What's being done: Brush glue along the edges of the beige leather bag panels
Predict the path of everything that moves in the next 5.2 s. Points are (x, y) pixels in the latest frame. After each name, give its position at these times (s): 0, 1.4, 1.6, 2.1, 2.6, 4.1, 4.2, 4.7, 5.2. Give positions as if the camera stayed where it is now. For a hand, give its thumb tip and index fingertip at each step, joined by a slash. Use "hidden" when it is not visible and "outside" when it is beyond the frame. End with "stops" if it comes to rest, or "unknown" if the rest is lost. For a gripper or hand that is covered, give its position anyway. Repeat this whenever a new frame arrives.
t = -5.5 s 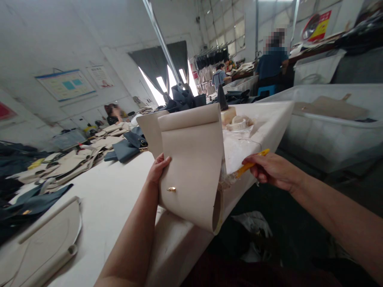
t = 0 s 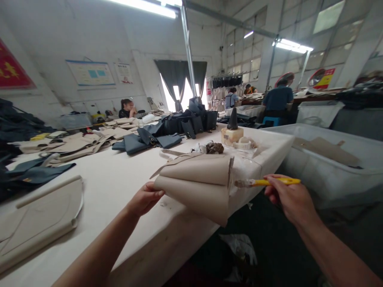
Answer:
beige leather bag panel: (196, 186) (196, 189) (196, 189) (196, 190) (195, 191) (195, 191) (194, 191) (197, 164) (199, 183)
yellow-handled glue brush: hidden (250, 183) (249, 185) (254, 171) (250, 203) (253, 195) (253, 201) (287, 188) (253, 205)
left hand: (164, 192)/(168, 188) (170, 177)/(173, 175) (168, 177)/(171, 177) (171, 171)/(175, 175) (171, 172)/(177, 173) (172, 173)/(173, 176) (172, 174)/(173, 177) (172, 145)/(175, 146) (170, 170)/(174, 170)

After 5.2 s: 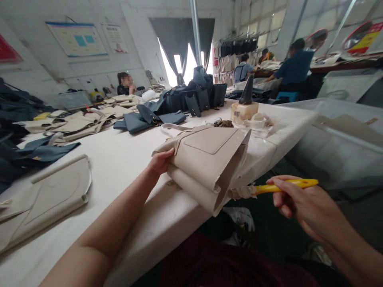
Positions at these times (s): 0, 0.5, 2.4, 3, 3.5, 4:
beige leather bag panel: (206, 163) (205, 164) (216, 149) (213, 154) stops
yellow-handled glue brush: (272, 189) (262, 196) (325, 208) (258, 176) (256, 171) (261, 162)
left hand: (175, 150)/(179, 150) (174, 153)/(178, 153) (183, 140)/(186, 137) (180, 148)/(184, 147) stops
right hand: (272, 179)/(268, 183) (261, 186)/(258, 191) (329, 203)/(325, 204) (263, 167)/(258, 171) (255, 164)/(249, 169) (261, 155)/(258, 159)

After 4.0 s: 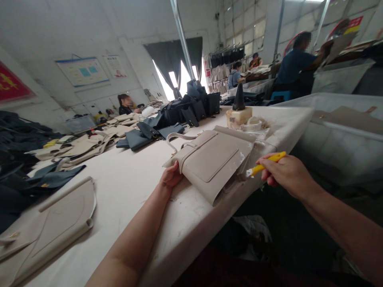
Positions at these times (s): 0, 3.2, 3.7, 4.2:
beige leather bag panel: (212, 162) (216, 162) (213, 126) (212, 153)
left hand: (179, 161)/(183, 158) (190, 159)/(196, 146) (184, 135)/(172, 123) (187, 164)/(177, 164)

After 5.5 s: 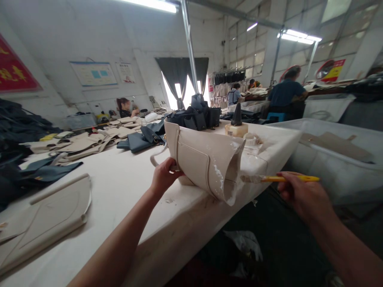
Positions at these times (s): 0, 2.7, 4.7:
beige leather bag panel: (205, 159) (147, 163) (132, 120)
yellow-handled glue brush: (278, 179) (255, 138) (255, 139)
dark-stained wiping rag: hidden (218, 146) (220, 163)
left hand: (182, 172)/(173, 170) (119, 162)/(104, 155) (91, 124)/(61, 121)
right hand: (282, 172)/(277, 175) (249, 138)/(251, 136) (228, 162)/(226, 154)

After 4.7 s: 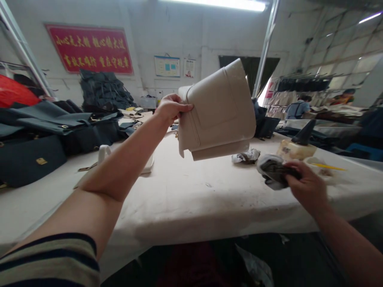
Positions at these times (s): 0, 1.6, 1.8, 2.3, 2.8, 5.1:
beige leather bag panel: (217, 112) (225, 189) (224, 194) (225, 195) (224, 196) (224, 181)
dark-stained wiping rag: (275, 171) hidden (298, 188) (252, 174) (253, 196) (284, 187)
left hand: (192, 107)/(178, 102) (218, 179)/(221, 169) (216, 185)/(220, 175) (214, 189)/(219, 179) (213, 189)/(219, 180) (211, 172)/(211, 171)

